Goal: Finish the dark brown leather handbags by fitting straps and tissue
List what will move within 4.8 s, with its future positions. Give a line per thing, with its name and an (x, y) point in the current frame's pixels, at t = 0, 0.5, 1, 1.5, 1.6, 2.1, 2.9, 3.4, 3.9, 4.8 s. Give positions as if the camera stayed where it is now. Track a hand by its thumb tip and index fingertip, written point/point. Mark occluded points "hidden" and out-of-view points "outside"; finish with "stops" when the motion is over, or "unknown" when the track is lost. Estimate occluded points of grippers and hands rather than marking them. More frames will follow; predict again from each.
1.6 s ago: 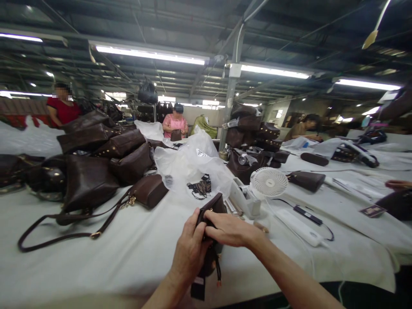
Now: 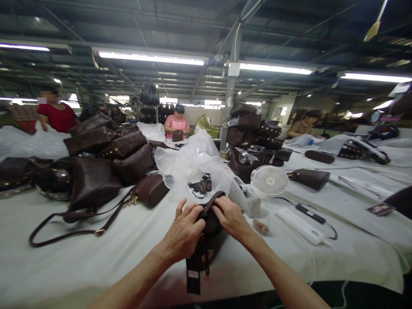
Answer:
dark brown leather handbag with zipper: (209, 232) (210, 232) (208, 234) (212, 231) (212, 231) (207, 236) (203, 243) (208, 236) (210, 231) (224, 229)
left hand: (201, 230)/(205, 230) (202, 234)/(208, 231) (202, 233)/(204, 233) (198, 229)/(206, 228) (194, 226)/(202, 224) (193, 226)/(191, 216) (200, 238)/(197, 218) (216, 242)/(212, 221) (211, 236)/(210, 219) (218, 235)/(219, 229)
right hand: (215, 207)/(212, 209) (217, 212)/(212, 211) (215, 208)/(211, 211) (218, 203)/(220, 210) (220, 203)/(223, 212) (209, 210)/(211, 219) (200, 224)/(199, 218) (214, 223)/(215, 226) (208, 230)/(205, 228) (220, 213)/(220, 214)

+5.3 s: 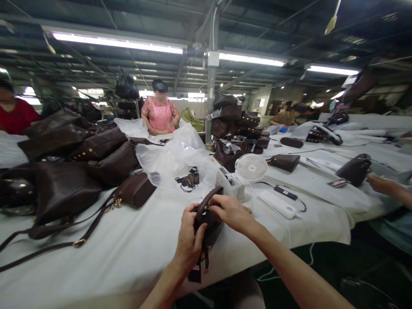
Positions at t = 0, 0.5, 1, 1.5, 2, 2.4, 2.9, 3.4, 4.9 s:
dark brown leather handbag with zipper: (209, 221) (210, 227) (196, 229) (189, 233) (184, 235) (186, 222) (184, 226) (187, 233) (200, 215)
left hand: (202, 224)/(203, 216) (199, 224)/(202, 216) (196, 234)/(193, 212) (186, 259)/(192, 215) (179, 253)/(186, 222) (182, 228)/(188, 211) (186, 231)/(183, 212) (184, 223)/(182, 213) (196, 223)/(192, 206)
right hand: (212, 207)/(211, 211) (209, 212)/(214, 219) (194, 216)/(200, 221) (188, 226)/(201, 232) (187, 229)/(197, 239) (182, 220)/(190, 232) (177, 206)/(178, 209) (171, 221)/(173, 227) (183, 218)/(185, 228)

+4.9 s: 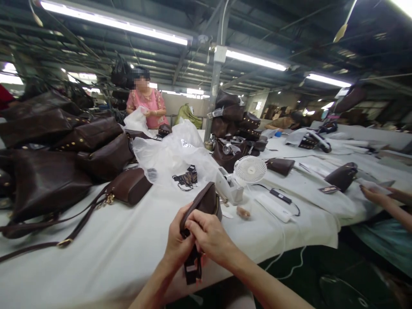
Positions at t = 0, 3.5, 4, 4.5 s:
dark brown leather handbag with zipper: (203, 219) hidden hidden (285, 179)
dark brown handbag with studded strap: (107, 158) (101, 157) (122, 166) (110, 157)
left hand: (198, 227)/(194, 209) (108, 166)/(100, 154) (141, 182)/(146, 183) (95, 161)/(94, 161)

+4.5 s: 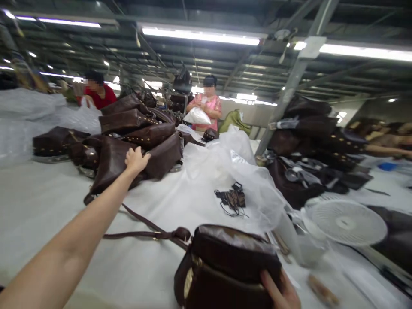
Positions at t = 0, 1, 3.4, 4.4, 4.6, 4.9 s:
dark brown leather handbag with long strap: hidden (239, 294) (220, 299) stops
black hang tag with ribbon: hidden hidden (345, 290) hidden outside outside
left hand: (150, 155)/(149, 155) (153, 260)/(153, 246) outside/(178, 301) outside outside (165, 304)/(169, 298)

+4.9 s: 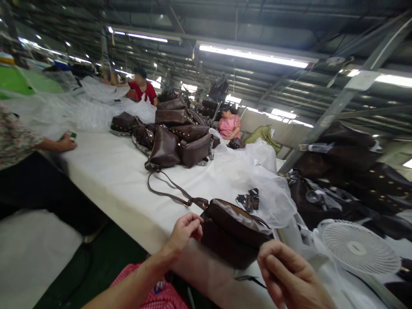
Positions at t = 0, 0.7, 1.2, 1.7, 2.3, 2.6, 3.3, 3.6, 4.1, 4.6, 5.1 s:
dark brown leather handbag with long strap: (233, 233) (226, 235) (224, 236) (223, 236) (225, 236) (226, 236) (228, 238) (228, 238) (227, 237) (229, 236) (230, 235)
black hang tag with ribbon: (248, 279) (225, 241) (215, 226) (216, 226) (215, 224) (214, 225) (216, 227) (215, 227) (214, 229) (225, 223) (218, 227)
left hand: (203, 220)/(202, 223) (210, 197)/(207, 201) (206, 198)/(204, 201) (206, 196)/(204, 200) (205, 200)/(204, 200) (204, 208)/(204, 200) (206, 207)/(206, 200) (206, 209)/(208, 201) (207, 206)/(207, 200) (193, 206)/(200, 204) (207, 192)/(207, 194)
right hand: (262, 252)/(255, 258) (211, 213)/(205, 214) (207, 202)/(205, 205) (207, 201)/(203, 199) (208, 200)/(205, 197) (207, 199)/(205, 198) (208, 199)/(207, 199) (207, 199)/(206, 199) (208, 197)/(206, 197) (214, 200)/(208, 198) (207, 197)/(206, 199)

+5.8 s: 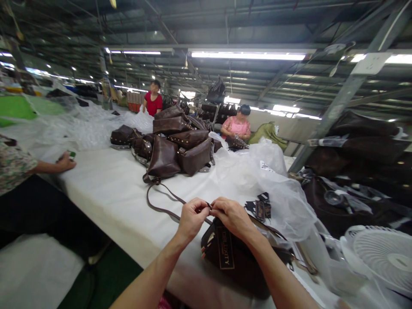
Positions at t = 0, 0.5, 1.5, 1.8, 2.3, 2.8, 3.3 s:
dark brown leather handbag with long strap: (239, 259) (240, 258) (243, 257) (245, 255) (245, 254) (248, 247) (242, 256)
black hang tag with ribbon: (225, 249) (227, 250) (227, 248) (227, 247) (227, 244) (221, 243) (226, 201)
left hand: (209, 209)/(212, 211) (211, 208)/(210, 210) (215, 208)/(214, 209) (216, 208)/(214, 209) (218, 209)/(217, 211) (215, 214)/(216, 212) (211, 207)/(212, 200)
right hand: (212, 210)/(212, 216) (212, 210)/(213, 218) (218, 203)/(215, 206) (220, 203)/(217, 206) (225, 204)/(219, 205) (227, 240)/(214, 232) (224, 197)/(219, 198)

